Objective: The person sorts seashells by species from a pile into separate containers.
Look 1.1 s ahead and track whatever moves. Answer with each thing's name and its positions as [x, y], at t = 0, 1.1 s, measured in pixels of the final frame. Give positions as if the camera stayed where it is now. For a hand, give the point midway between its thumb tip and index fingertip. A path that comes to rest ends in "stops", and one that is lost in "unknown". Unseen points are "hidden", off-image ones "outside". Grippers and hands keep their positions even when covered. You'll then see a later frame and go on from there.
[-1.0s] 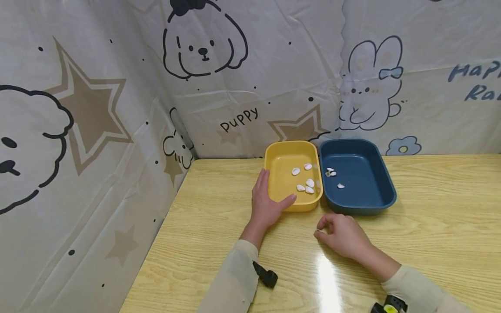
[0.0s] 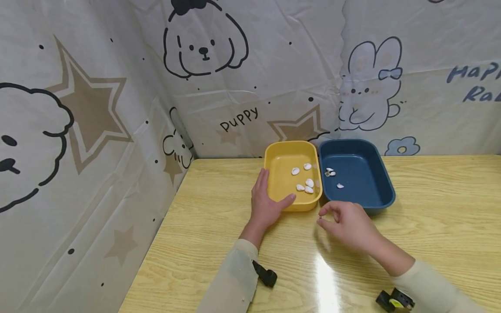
small seashell: [320, 217] [335, 180]
right hand: [316, 217] [331, 181]

